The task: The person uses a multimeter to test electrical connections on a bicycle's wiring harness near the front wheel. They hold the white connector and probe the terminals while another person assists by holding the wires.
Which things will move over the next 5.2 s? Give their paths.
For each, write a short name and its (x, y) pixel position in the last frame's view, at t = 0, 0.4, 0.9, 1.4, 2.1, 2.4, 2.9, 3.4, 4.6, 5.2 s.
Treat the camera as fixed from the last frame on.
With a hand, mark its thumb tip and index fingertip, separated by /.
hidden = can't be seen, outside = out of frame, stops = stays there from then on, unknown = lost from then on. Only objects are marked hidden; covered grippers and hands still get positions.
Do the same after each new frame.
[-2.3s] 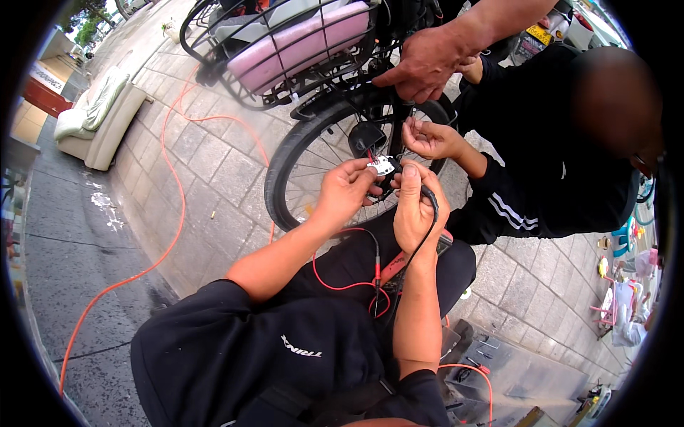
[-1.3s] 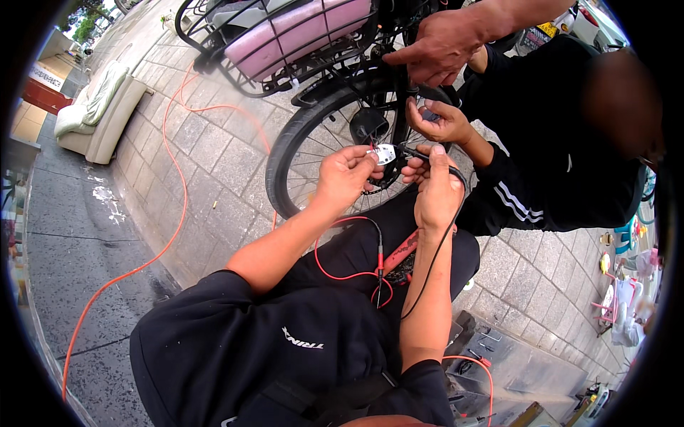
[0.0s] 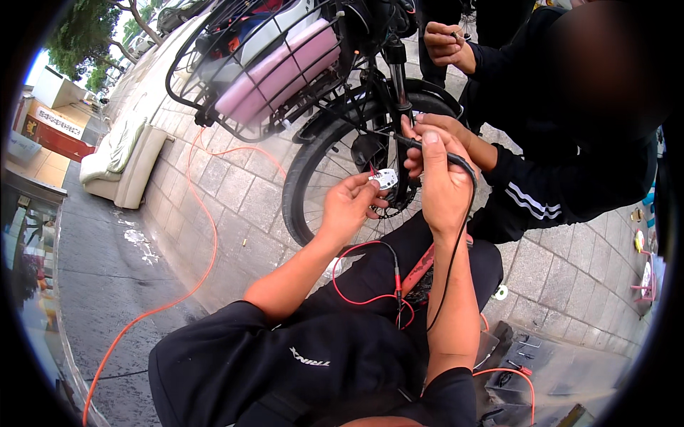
black test probe: (427, 149) (394, 92) (392, 93) (398, 88) (394, 89) (395, 86) (394, 88) stops
right hand: (433, 133)/(419, 132) (393, 92)/(389, 82) (388, 88)/(382, 80) (396, 85)/(387, 75) (391, 83)/(383, 78) (392, 80)/(385, 76) (391, 81)/(384, 78) (392, 80)/(384, 76) (390, 84)/(385, 82) (391, 84)/(386, 81)

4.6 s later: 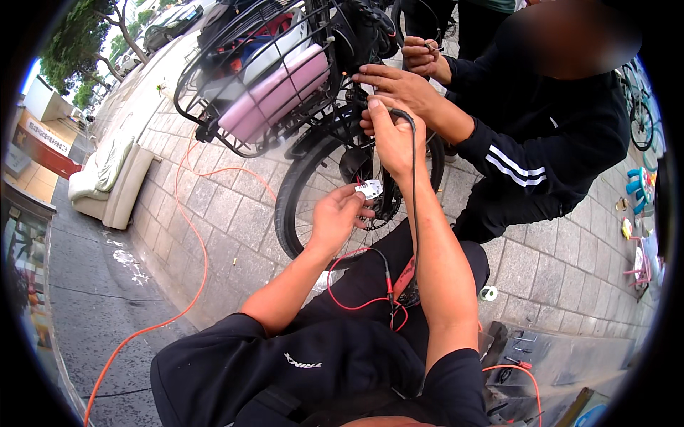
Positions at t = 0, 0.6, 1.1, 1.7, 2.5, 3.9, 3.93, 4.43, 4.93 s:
black test probe: (381, 109) (379, 108) (380, 107) (382, 106) (384, 108) (387, 111) (391, 112) (398, 124) (392, 130)
right hand: (374, 102)/(369, 100) (375, 101)/(370, 99) (375, 100)/(368, 97) (375, 98)/(364, 101) (379, 98)/(371, 99) (384, 104)/(377, 101) (386, 105)/(379, 102) (393, 118)/(388, 117) (387, 127)/(384, 124)

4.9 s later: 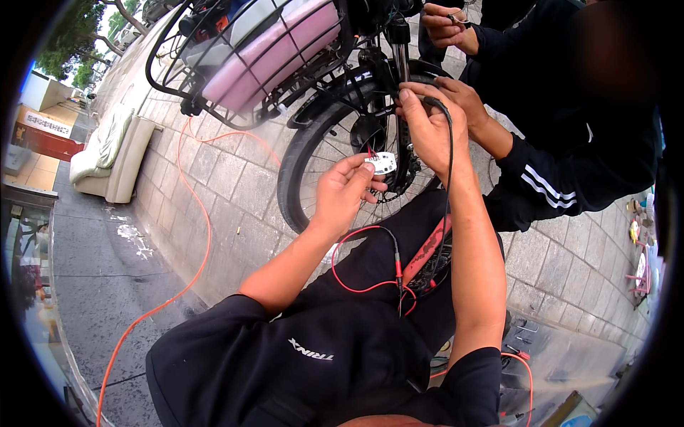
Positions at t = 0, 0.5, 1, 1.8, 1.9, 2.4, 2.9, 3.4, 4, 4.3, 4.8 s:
black test probe: (411, 98) (407, 104) (418, 100) (501, 160) (479, 188) (475, 101) (442, 187) (465, 85) (468, 59) (467, 57) (463, 56)
right hand: (406, 95)/(402, 91) (402, 100)/(397, 96) (407, 94)/(403, 87) (499, 158)/(498, 142) (477, 174)/(482, 158) (475, 97)/(470, 80) (430, 180)/(436, 166) (453, 80)/(453, 66) (462, 48)/(449, 57) (459, 47)/(441, 45) (436, 35)/(422, 38)

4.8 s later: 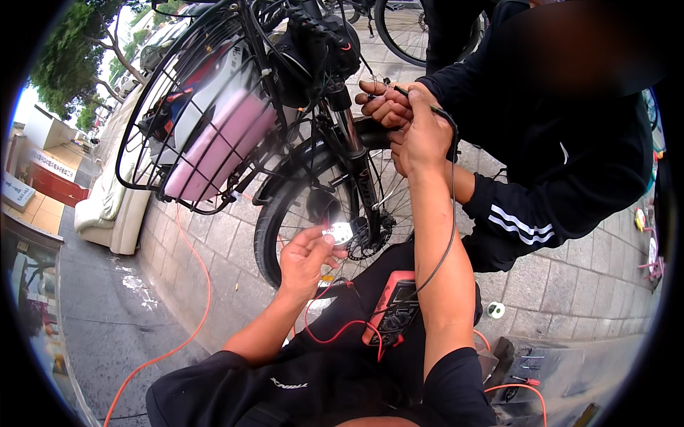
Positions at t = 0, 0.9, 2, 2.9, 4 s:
white LED connector board: (339, 233) (347, 230) (349, 222) (348, 226) (354, 225)
black test probe: (421, 101) (434, 122) (476, 281) (417, 152) (431, 132)
left hand: (328, 238)/(331, 229) (338, 238)/(341, 228) (342, 234)/(348, 225) (337, 235)/(348, 227) (345, 237)/(354, 230)
right hand: (390, 85)/(376, 91) (438, 110)/(427, 103) (481, 262)/(488, 246) (428, 132)/(431, 126) (436, 116)/(438, 110)

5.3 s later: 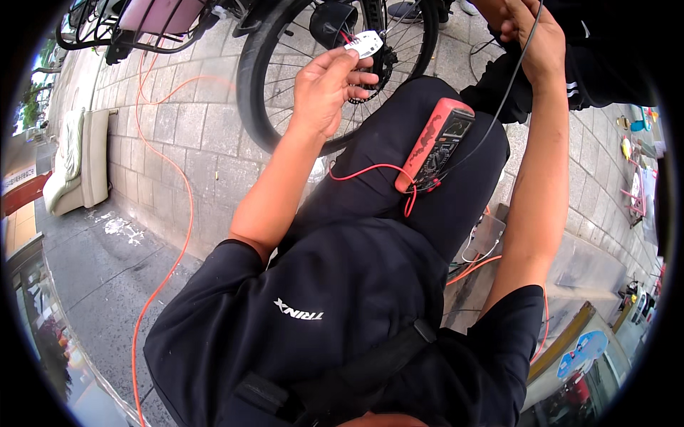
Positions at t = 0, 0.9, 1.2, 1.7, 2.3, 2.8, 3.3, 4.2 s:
white LED connector board: (366, 44) (352, 40) (360, 42) (364, 44) (367, 49) (375, 44) stops
red test probe: hidden hidden hidden hidden (353, 105) (368, 60) (365, 80) (370, 78)
red and black multimeter: (436, 146) (435, 142) (452, 136) (450, 143) stops
left hand: (352, 51)/(360, 49) (339, 51)/(346, 47) (346, 51)/(355, 48) (351, 52)/(359, 52) (353, 58)/(361, 58) (361, 53)/(371, 54) stops
right hand: outside (448, 104)/(453, 87) (473, 93)/(477, 79) (350, 190)/(347, 178) (532, 131)/(522, 115) (545, 113)/(516, 86) (594, 123)/(569, 100) (579, 134)/(575, 119)

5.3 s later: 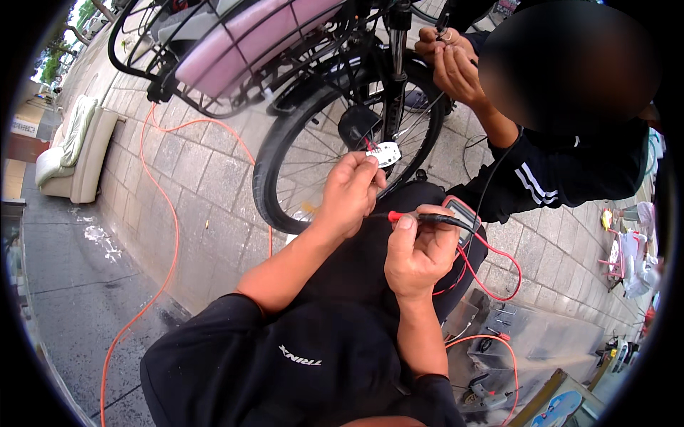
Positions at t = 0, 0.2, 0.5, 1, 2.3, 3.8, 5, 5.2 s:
red test probe: (406, 218) (410, 227) (451, 217) (424, 206) (420, 203) (403, 205) stops
right hand: (405, 214)/(415, 209) (376, 217)/(379, 214) (415, 192)/(418, 182) (397, 179)/(400, 170) (393, 175)/(398, 165) (383, 178)/(392, 168) stops

